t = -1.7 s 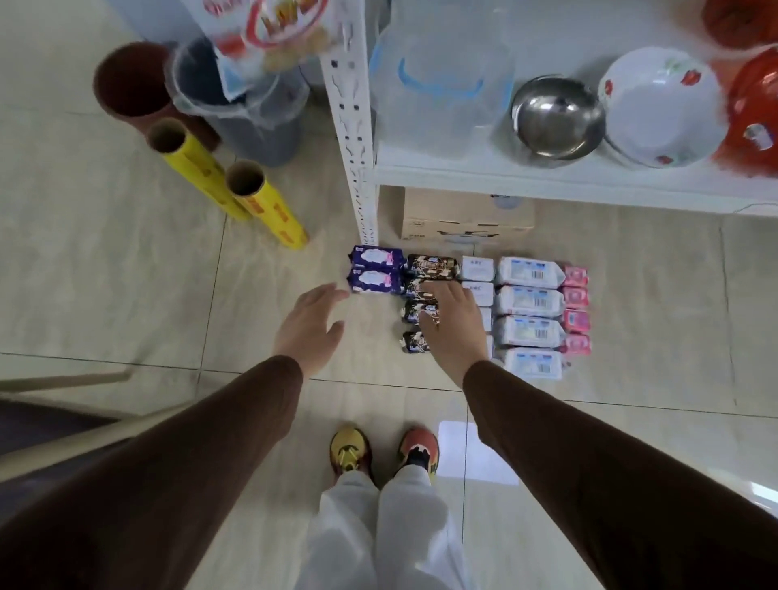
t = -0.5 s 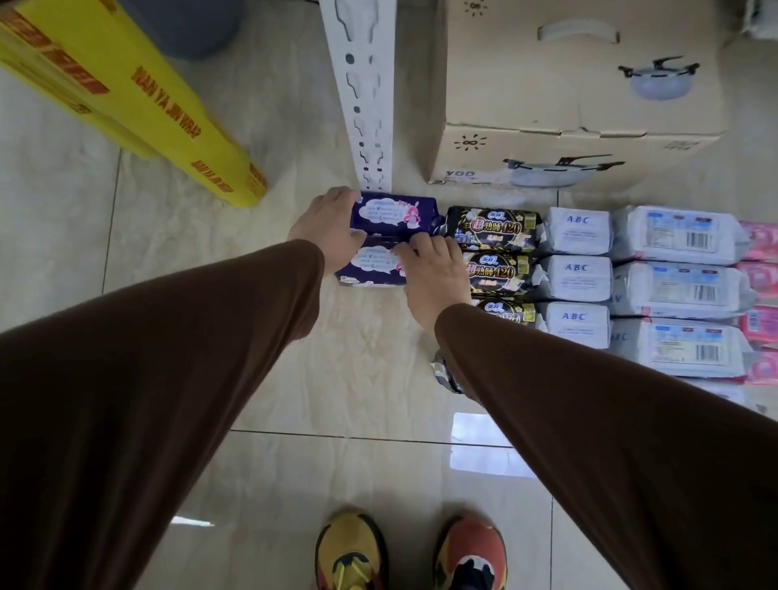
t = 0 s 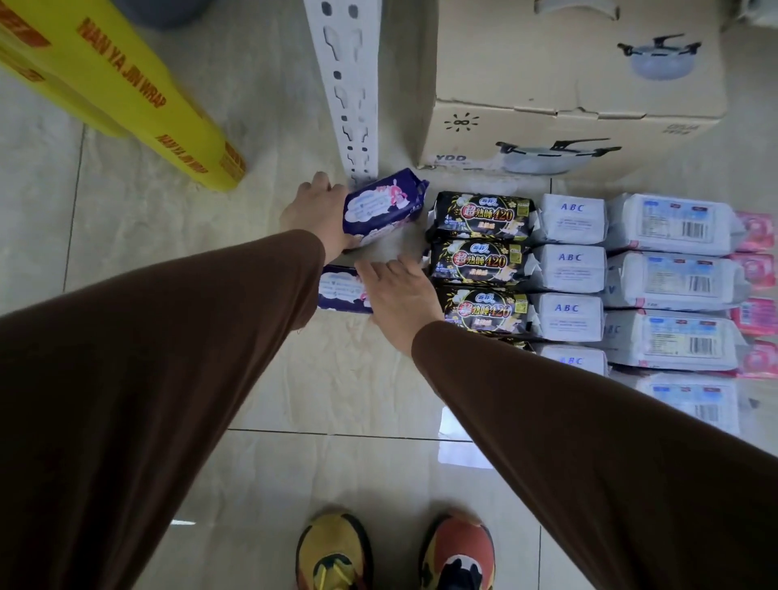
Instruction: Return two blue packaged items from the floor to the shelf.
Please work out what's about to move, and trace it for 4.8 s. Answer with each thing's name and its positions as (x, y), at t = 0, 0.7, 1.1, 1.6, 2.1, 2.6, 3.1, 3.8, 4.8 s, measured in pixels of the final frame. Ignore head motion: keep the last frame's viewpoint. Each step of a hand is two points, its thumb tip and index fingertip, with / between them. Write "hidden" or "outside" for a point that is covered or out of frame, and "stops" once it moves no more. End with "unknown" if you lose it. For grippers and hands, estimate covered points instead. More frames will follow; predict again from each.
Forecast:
dark blue sanitary pad pack: (383, 207) (300, 227) hidden hidden hidden hidden hidden hidden hidden
dark blue sanitary pad pack: (350, 290) (425, 350) hidden hidden hidden hidden hidden hidden hidden
left hand: (354, 240)/(341, 198) (219, 237)/(226, 198) unknown
right hand: (377, 304)/(367, 263) (480, 374)/(480, 285) unknown

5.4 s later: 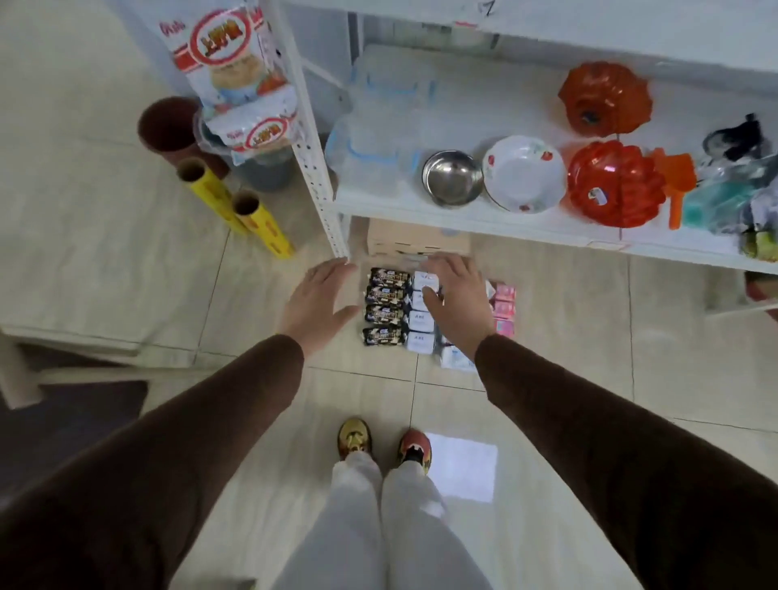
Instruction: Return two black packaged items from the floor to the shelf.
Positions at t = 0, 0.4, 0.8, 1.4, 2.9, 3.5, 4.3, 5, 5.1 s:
black sanitary pad pack: (384, 315) (384, 315) (384, 315) (385, 317) (361, 248) outside outside outside outside
black sanitary pad pack: (383, 336) (383, 336) (383, 336) (376, 341) (484, 265) outside outside outside outside
left hand: (355, 305)/(354, 265) (355, 334)/(355, 309) (360, 333)/(361, 313) (373, 326)/(377, 307) (341, 266)/(339, 228) outside outside outside outside
right hand: (430, 290)/(423, 266) (408, 333)/(408, 312) (395, 341)/(395, 322) (389, 349)/(388, 336) (508, 275)/(512, 242) outside outside outside outside

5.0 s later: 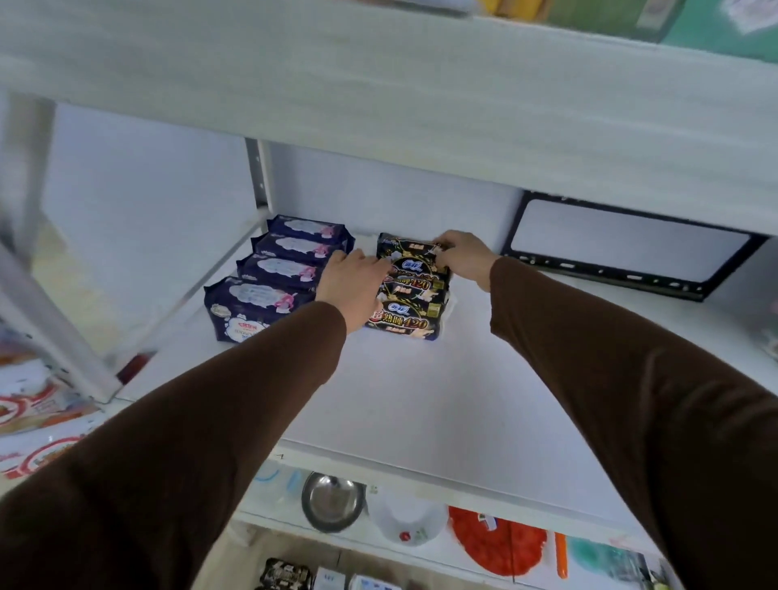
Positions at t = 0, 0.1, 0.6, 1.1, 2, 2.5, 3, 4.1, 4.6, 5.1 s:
black sanitary pad pack: (406, 308) (405, 296) (397, 288) (395, 287) (389, 277) stops
black sanitary pad pack: (413, 258) (411, 250) (395, 246) stops
black sanitary pad pack: (286, 574) (286, 574) (286, 574) (286, 574) (286, 574) (286, 574) (286, 574) (288, 573) (293, 572) (255, 584)
left hand: (378, 294)/(387, 257) (377, 283)/(386, 246) (367, 274)/(376, 248) (367, 282)/(376, 243) (332, 422)/(345, 367) outside/(273, 555) outside outside/(275, 565) (270, 588)/(278, 562) outside/(242, 575)
right hand: (441, 262)/(432, 250) (439, 254)/(429, 244) (422, 253)/(409, 245) (420, 247)/(415, 233) (398, 426)/(396, 384) outside/(328, 573) outside outside outside outside

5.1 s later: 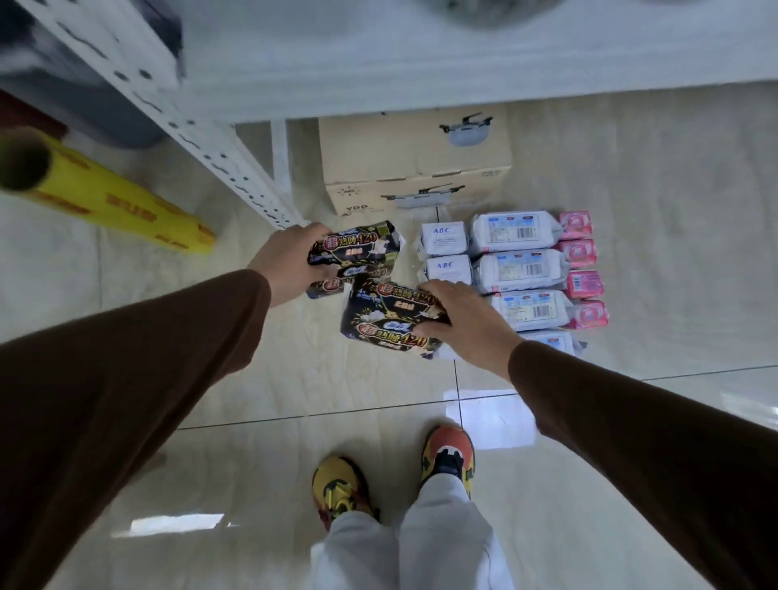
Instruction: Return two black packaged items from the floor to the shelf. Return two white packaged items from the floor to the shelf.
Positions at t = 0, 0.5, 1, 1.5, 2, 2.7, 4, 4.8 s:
black sanitary pad pack: (353, 255) (247, 164) hidden hidden hidden hidden hidden hidden
black sanitary pad pack: (393, 316) outside hidden hidden hidden hidden hidden hidden

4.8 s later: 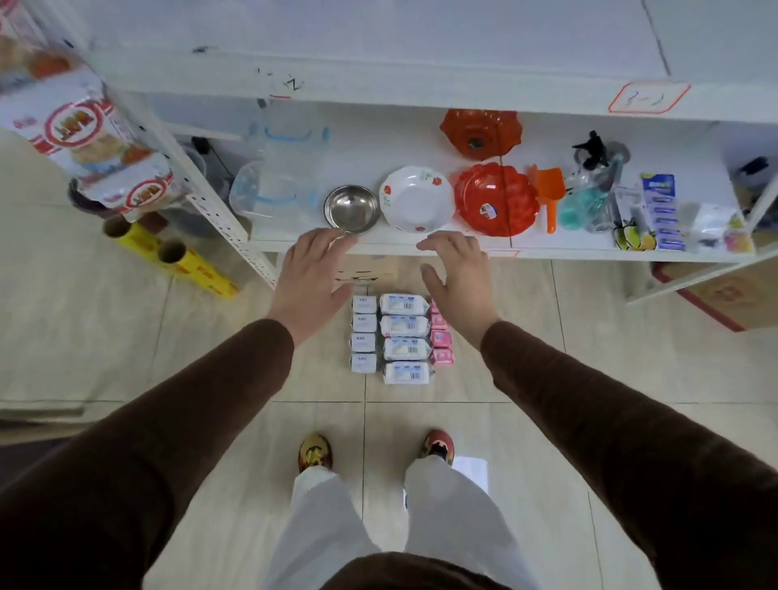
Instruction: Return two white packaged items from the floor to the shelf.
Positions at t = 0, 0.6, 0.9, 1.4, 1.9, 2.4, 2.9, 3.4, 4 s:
small white ABC pack: (363, 342) (363, 342) (363, 342) (363, 343) (360, 347) (343, 346) (333, 307) (342, 226) (455, 47)
small white ABC pack: (363, 362) (363, 362) (363, 362) (360, 363) (354, 372) (361, 370) (384, 318) (451, 238) outside
left hand: (351, 285)/(351, 241) (324, 369)/(326, 344) (335, 369)/(336, 348) (352, 353)/(358, 338) (352, 358)/(354, 344) (335, 357)/(336, 339) (324, 315)/(328, 290) (329, 241)/(336, 182) (445, 67)/outside
right hand: (430, 267)/(423, 248) (371, 371)/(373, 353) (368, 379)/(371, 360) (369, 377)/(369, 358) (365, 384)/(364, 369) (364, 381)/(369, 363) (392, 333)/(405, 310) (467, 245)/(482, 203) outside

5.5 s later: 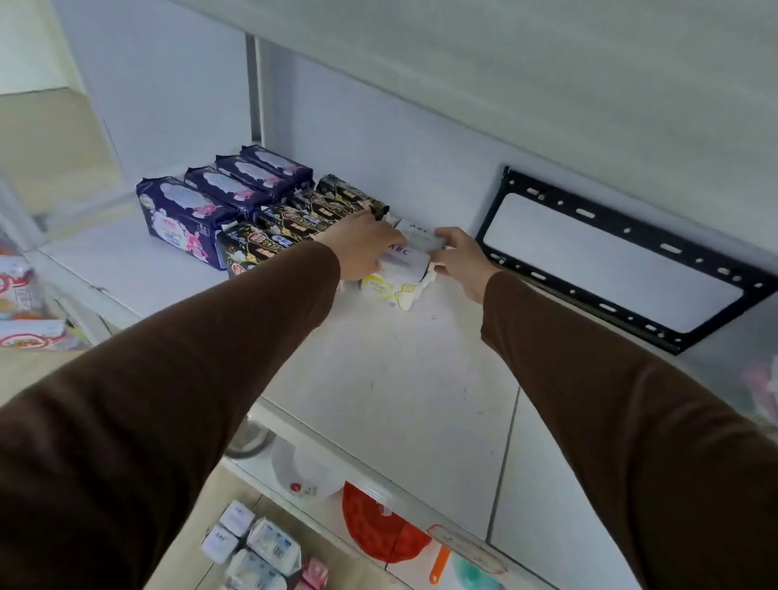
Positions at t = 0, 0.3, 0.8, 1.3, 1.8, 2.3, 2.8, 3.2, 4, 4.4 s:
small white ABC pack: (220, 544) (220, 544) (220, 544) (220, 544) (220, 544) (220, 544) (220, 544) (220, 544) (216, 541) (203, 550)
left hand: (377, 261)/(405, 238) (374, 262)/(399, 241) (370, 255)/(400, 243) (359, 277)/(380, 242) (238, 411)/(271, 382) (132, 556)/(168, 524) (56, 559)/(96, 532) (108, 563)/(137, 537) (209, 524)/(226, 508) (217, 530)/(236, 509)
right hand: (426, 257)/(432, 236) (433, 252)/(434, 233) (431, 254)/(433, 234) (446, 270)/(450, 249) (333, 435)/(341, 399) outside/(231, 575) outside/(146, 576) (160, 589)/(187, 563) (206, 563)/(228, 537) (210, 562)/(219, 543)

